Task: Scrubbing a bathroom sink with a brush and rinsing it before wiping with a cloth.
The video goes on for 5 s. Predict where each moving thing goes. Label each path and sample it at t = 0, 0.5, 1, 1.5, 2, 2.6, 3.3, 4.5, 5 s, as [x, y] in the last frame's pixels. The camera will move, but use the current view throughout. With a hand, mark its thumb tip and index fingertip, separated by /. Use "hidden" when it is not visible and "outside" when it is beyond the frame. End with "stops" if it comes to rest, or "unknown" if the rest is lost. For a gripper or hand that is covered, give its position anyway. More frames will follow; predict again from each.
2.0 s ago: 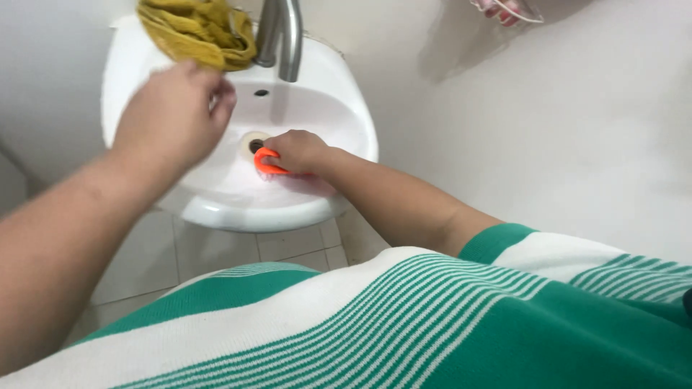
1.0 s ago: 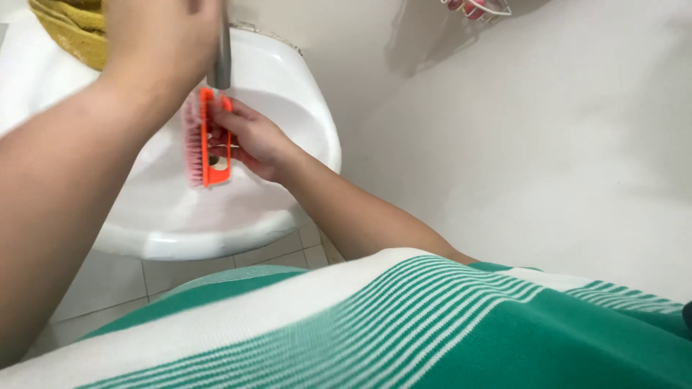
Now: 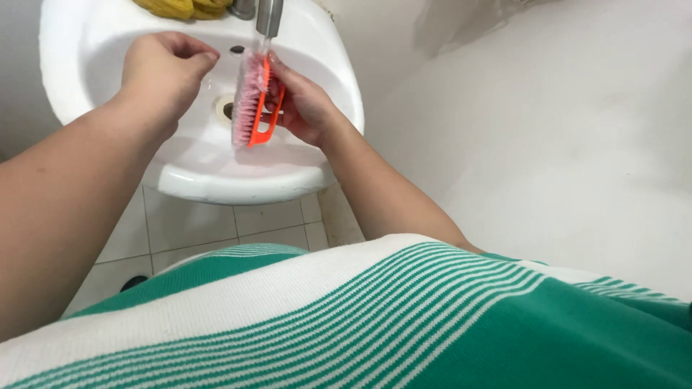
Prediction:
orange scrub brush: [256, 102] [252, 84] [259, 87] [290, 84] [243, 93] [236, 89] [262, 98] [281, 88] [255, 85]
left hand: [214, 58]/[214, 58] [206, 73]/[206, 77] [200, 74]/[200, 79] [204, 72]/[205, 76] [221, 74]/[219, 79] [208, 75]/[203, 76] [216, 63]/[215, 69] [215, 73]/[215, 78] [202, 68]/[200, 75]
right hand: [275, 53]/[255, 77] [267, 71]/[261, 74] [277, 52]/[271, 70] [320, 70]/[307, 67] [254, 58]/[250, 78] [219, 34]/[231, 79] [281, 58]/[268, 64] [320, 77]/[304, 76] [237, 51]/[244, 70]

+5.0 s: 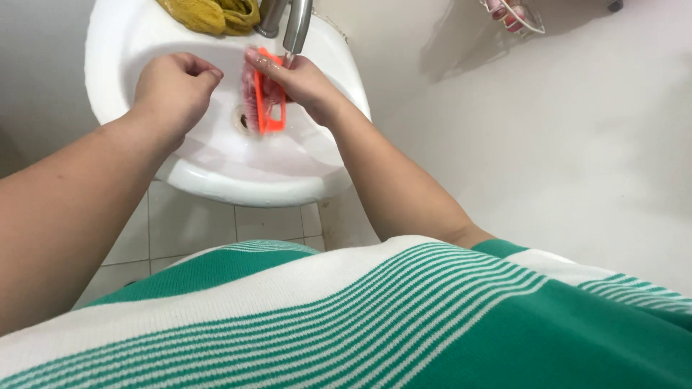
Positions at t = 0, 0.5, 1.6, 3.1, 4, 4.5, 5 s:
orange scrub brush: [265, 93] [278, 97] [267, 97] [256, 115] [237, 94] [229, 99] [212, 70]
left hand: [217, 75]/[214, 82] [226, 73]/[224, 79] [248, 67]/[249, 73] [264, 66]/[279, 62] [220, 80]/[212, 75] [219, 83]/[212, 89] [211, 74]/[193, 61]
right hand: [251, 61]/[255, 79] [290, 54]/[284, 72] [304, 57]/[277, 60] [280, 62]/[279, 71] [265, 69]/[247, 90] [252, 71]/[241, 40] [249, 71]/[270, 46]

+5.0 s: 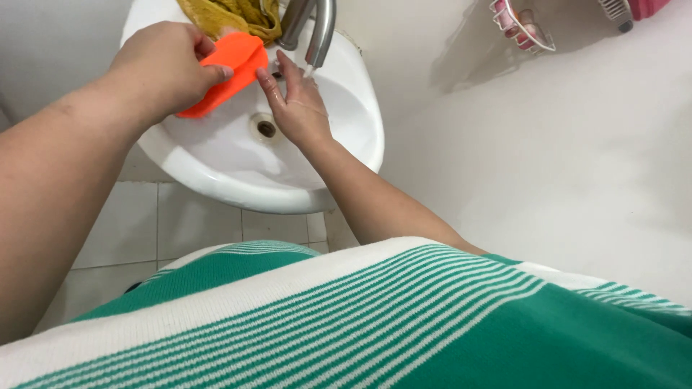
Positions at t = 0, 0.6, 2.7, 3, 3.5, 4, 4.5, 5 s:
orange scrub brush: [224, 73] [226, 36] hidden hidden hidden hidden hidden hidden
yellow cloth: [232, 16] [232, 16] [232, 16] [238, 28] [279, 115] [273, 106] [252, 95] [238, 129]
left hand: [223, 78]/[206, 64] [213, 55]/[195, 34] unknown
right hand: [259, 77]/[281, 53] [265, 87]/[280, 82] [287, 67]/[268, 88] [288, 78]/[272, 82] [300, 122]/[299, 112] [282, 82]/[275, 79] [277, 78]/[271, 79] [255, 111]/[254, 88]

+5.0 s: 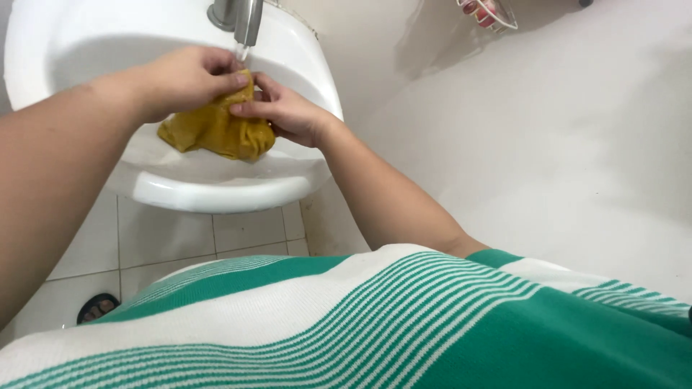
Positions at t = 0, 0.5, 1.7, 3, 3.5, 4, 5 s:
yellow cloth: [220, 122] [233, 109] [215, 101] [251, 106] [267, 93] [250, 88] [265, 86]
left hand: [244, 80]/[241, 86] [219, 98]/[207, 86] [228, 20]/[216, 30] [218, 8]/[213, 15] unknown
right hand: [234, 103]/[231, 80] [256, 69]/[248, 69] [231, 82]/[224, 75] [263, 86]/[259, 82] [297, 45]/[281, 48] [255, 44]/[268, 33] [274, 103]/[288, 49]

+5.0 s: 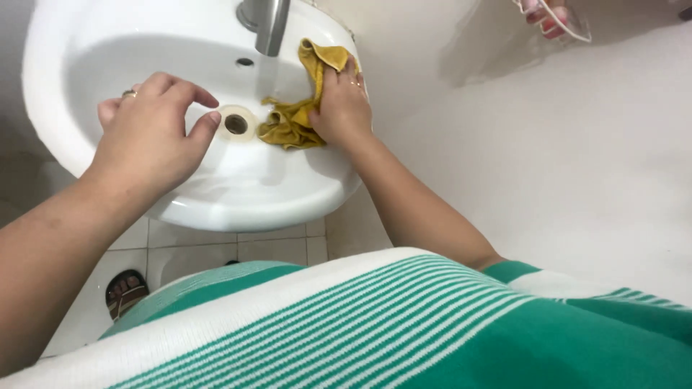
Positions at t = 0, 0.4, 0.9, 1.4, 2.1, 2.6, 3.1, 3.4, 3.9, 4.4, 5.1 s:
yellow cloth: [306, 97] [306, 98] [311, 109] [318, 112] [328, 118] [338, 100] [307, 123] [321, 132] [327, 154] [280, 152] [294, 120]
left hand: [215, 121]/[210, 111] [209, 117]/[205, 106] [222, 121]/[219, 113] [232, 116]/[232, 108] [225, 113]/[221, 108] [223, 128]/[220, 130] [274, 143]/[273, 139] [265, 164]/[264, 155] [225, 169]/[228, 162] [192, 164]/[194, 152] [208, 159]/[209, 149]
right hand: [312, 112]/[332, 59] [296, 87]/[334, 58] [328, 81]/[347, 63] [340, 83]/[365, 60] [358, 108]/[369, 95] [385, 99]/[381, 128] [327, 122]/[329, 124] [348, 96]/[337, 110] [331, 156]/[332, 143] [292, 175]/[280, 163] [304, 147]/[302, 135]

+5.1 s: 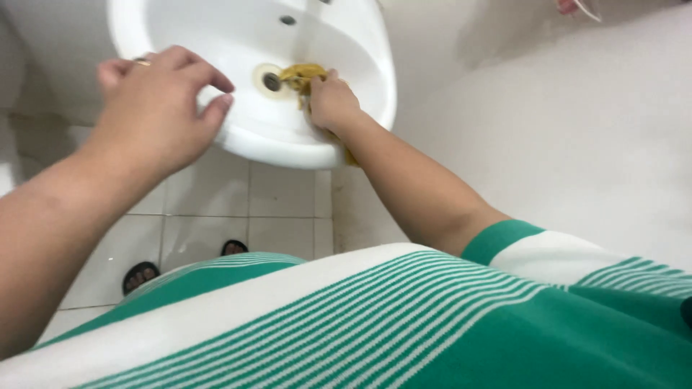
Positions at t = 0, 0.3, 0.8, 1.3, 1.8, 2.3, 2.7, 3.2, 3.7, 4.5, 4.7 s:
yellow cloth: [306, 84] [236, 83] [293, 67] [363, 64] [347, 60] [336, 56] [324, 28] [313, 110] [206, 55] [232, 64] [225, 89]
left hand: [219, 103]/[220, 95] [211, 103]/[210, 95] [214, 101]/[214, 94] [234, 95]/[233, 93] [230, 92]/[229, 87] [218, 94]/[219, 90] [236, 94]/[240, 92] [232, 97]/[235, 93] [206, 106]/[199, 96] [177, 103]/[177, 95] [169, 107]/[173, 102]
right hand: [315, 112]/[314, 100] [218, 53]/[222, 43] [292, 45]/[308, 47] [375, 55]/[390, 47] [359, 45]/[365, 28] [349, 23]/[346, 7] [328, 45]/[338, 9] [315, 121]/[333, 128] [218, 87]/[205, 70] [231, 91]/[241, 62] [245, 110]/[237, 102]

